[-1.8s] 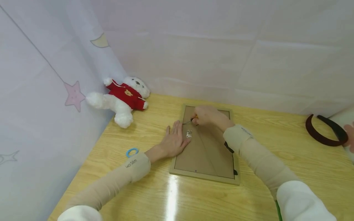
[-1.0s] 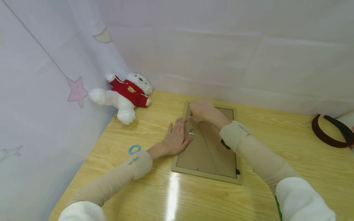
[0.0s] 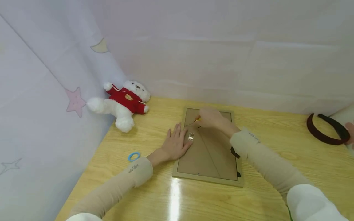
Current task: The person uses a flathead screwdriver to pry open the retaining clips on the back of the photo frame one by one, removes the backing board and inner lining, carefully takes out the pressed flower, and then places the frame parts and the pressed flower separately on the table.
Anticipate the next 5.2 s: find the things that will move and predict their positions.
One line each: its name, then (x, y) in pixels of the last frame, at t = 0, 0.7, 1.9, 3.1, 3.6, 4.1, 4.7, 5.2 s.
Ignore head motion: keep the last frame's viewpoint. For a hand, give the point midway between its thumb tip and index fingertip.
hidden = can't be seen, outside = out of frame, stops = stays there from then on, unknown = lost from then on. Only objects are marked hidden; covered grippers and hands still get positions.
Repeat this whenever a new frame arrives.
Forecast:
yellow-handled flathead screwdriver: (198, 118) (217, 154) (212, 153) (203, 156) (202, 158) (206, 158) (207, 157) (203, 159)
left hand: (185, 135) (185, 135) (191, 176) stops
right hand: (190, 123) (209, 157) (204, 159) (197, 160) (197, 161) (201, 160) (202, 160) (198, 161)

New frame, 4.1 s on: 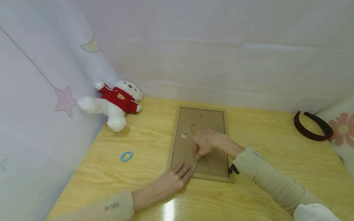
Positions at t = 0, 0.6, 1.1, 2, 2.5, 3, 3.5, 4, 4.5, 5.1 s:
yellow-handled flathead screwdriver: (198, 155) (198, 155) (194, 157) hidden hidden (236, 152) (263, 152) (284, 163) (287, 165) (292, 167)
left hand: (182, 175) (182, 174) (181, 174) (178, 177) (182, 173) (188, 172) (185, 172) (187, 165) (179, 157) (174, 158)
right hand: (193, 158) (193, 158) (190, 159) (185, 168) (195, 171) (227, 151) (255, 152) (276, 161) unknown

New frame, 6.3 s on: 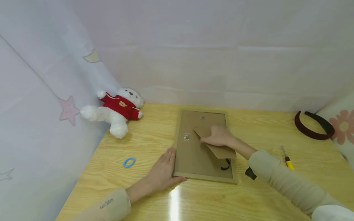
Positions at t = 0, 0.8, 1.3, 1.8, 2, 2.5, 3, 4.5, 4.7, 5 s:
yellow-handled flathead screwdriver: (289, 163) (289, 163) (289, 163) (289, 163) (289, 163) (289, 163) (289, 163) (319, 174) (317, 178) (314, 186)
brown backing board with stand: (204, 142) (225, 135) (260, 144) (256, 149) (256, 148) (259, 147) (262, 148) (260, 145) stops
right hand: (202, 140) (226, 131) (259, 136) (257, 144) (257, 140) (259, 139) (262, 140) (315, 153) unknown

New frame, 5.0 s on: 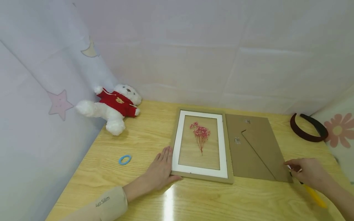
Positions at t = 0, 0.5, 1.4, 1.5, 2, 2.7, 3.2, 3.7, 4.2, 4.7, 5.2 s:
yellow-handled flathead screwdriver: (306, 187) (284, 205) stops
brown backing board with stand: (255, 146) (255, 146) (255, 146) (255, 147) (261, 147) (265, 144) (267, 142) (268, 140) stops
right hand: (283, 169) (261, 186) (248, 140) (248, 139) (253, 140) (257, 137) (260, 136) (261, 133) (241, 141) (203, 158) (200, 155)

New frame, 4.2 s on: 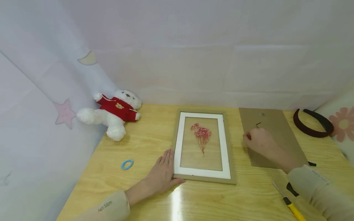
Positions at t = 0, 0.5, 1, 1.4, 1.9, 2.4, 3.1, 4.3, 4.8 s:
pink pressed flower: (202, 137) (202, 137) (202, 137) (200, 137) (199, 138) (207, 145) (252, 161) hidden hidden
right hand: (242, 140) (204, 160) (201, 157) (202, 156) (202, 157) (210, 168) (249, 186) unknown

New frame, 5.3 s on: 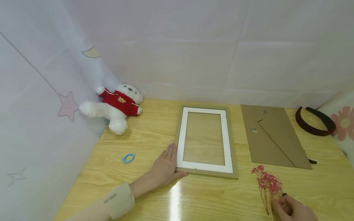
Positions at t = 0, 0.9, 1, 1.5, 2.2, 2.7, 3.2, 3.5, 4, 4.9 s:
pink pressed flower: hidden (264, 182) (262, 181) (258, 176) (264, 177) (270, 179) stops
wooden photo frame: (205, 139) (210, 138) (211, 137) (211, 137) (211, 137) (212, 137) (218, 138) stops
white rectangular mat liner: (205, 138) (210, 137) (211, 137) (211, 137) (211, 137) (212, 137) (218, 137) (218, 137) (220, 135) (219, 139)

